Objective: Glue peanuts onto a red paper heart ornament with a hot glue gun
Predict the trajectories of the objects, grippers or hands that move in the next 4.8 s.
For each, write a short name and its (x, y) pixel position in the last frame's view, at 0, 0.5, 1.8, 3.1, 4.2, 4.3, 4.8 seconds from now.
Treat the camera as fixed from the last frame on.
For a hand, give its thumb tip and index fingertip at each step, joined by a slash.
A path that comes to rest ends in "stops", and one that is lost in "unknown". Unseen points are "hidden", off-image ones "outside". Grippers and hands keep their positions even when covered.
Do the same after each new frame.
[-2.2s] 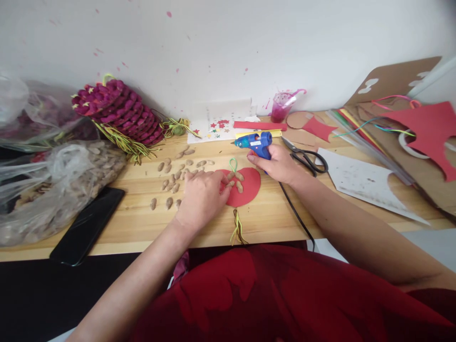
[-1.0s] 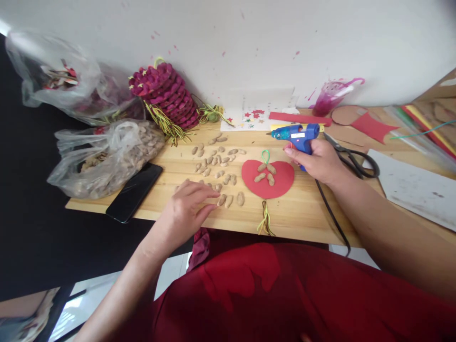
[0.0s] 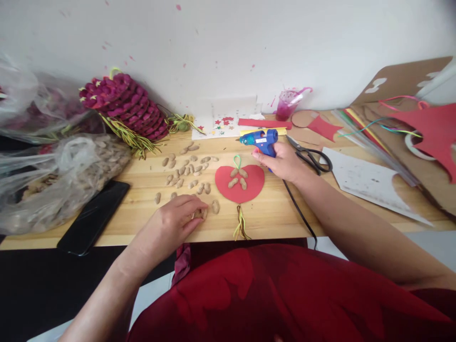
large pale peanut: (204, 211) (204, 212) (242, 194) stops
peanut in shell: (194, 205) (194, 205) (194, 205) (194, 215) (193, 217) stops
left hand: (200, 215)/(207, 209) (200, 216)/(205, 207) (238, 196)/(246, 189) (191, 217)/(200, 206) (192, 218)/(203, 210) stops

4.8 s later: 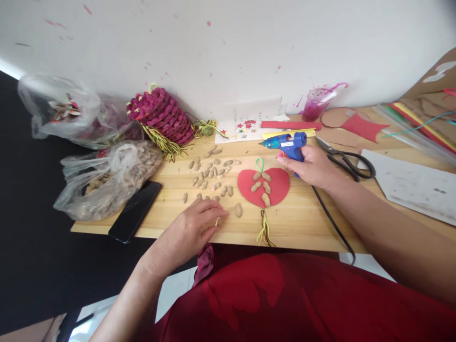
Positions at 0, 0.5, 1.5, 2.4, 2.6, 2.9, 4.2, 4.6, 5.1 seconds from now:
peanut in shell: (219, 221) (230, 214) (253, 199) hidden hidden hidden (257, 197) stops
left hand: (215, 222)/(228, 215) (216, 224)/(230, 222) (250, 200)/(271, 172) (254, 197)/(274, 180) (255, 197)/(276, 181) (256, 197)/(275, 181) (178, 182)/(178, 193) (186, 175)/(190, 171) (183, 173)/(185, 167)

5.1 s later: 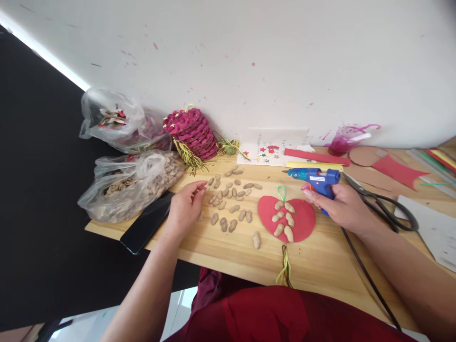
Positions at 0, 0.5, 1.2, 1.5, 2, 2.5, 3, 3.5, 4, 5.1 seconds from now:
small peanut in shell: hidden hidden (204, 221) (205, 221) (205, 222) (209, 219) (213, 225) hidden hidden hidden
left hand: (204, 190)/(206, 183) (203, 192)/(206, 184) (200, 210)/(203, 198) (202, 224)/(209, 207) (200, 222)/(206, 205) (210, 222)/(218, 212) (215, 229)/(221, 219) (229, 230)/(231, 221) (224, 229)/(228, 216) (256, 243)/(262, 236)

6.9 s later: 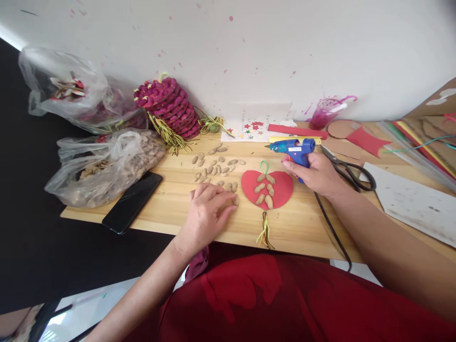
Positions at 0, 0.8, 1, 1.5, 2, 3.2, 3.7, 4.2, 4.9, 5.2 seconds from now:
left hand: (232, 202)/(235, 198) (215, 188)/(221, 186) (219, 187)/(224, 183) (224, 187)/(232, 177) (226, 187)/(237, 181) (222, 186)/(231, 181) (224, 184)/(233, 181) (230, 186)/(237, 183) (205, 176)/(207, 183) (203, 178)/(208, 177)

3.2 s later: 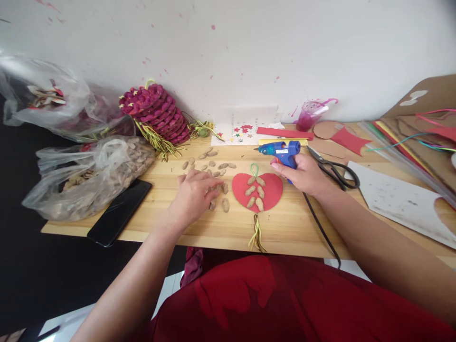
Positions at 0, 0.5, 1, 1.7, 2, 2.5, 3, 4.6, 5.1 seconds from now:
left hand: (214, 191)/(222, 185) (215, 188)/(224, 185) (221, 190)/(228, 186) (195, 181)/(197, 188) (193, 184)/(198, 183) (207, 190)/(212, 184) (201, 186)/(205, 181) (195, 189)/(196, 186) (184, 190)/(194, 188)

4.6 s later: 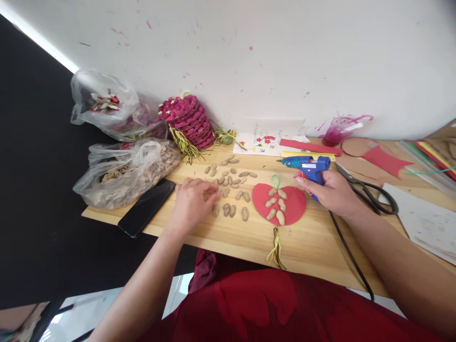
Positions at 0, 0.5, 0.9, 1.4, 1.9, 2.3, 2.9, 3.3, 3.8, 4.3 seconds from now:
left hand: (215, 193)/(216, 191) (205, 194)/(215, 193) (209, 194)/(213, 189) (209, 193)/(216, 189) (211, 194)/(218, 188) (216, 193)/(225, 186) (223, 194)/(234, 181) (219, 195)/(232, 181) (222, 194)/(234, 181) (217, 193)/(230, 174)

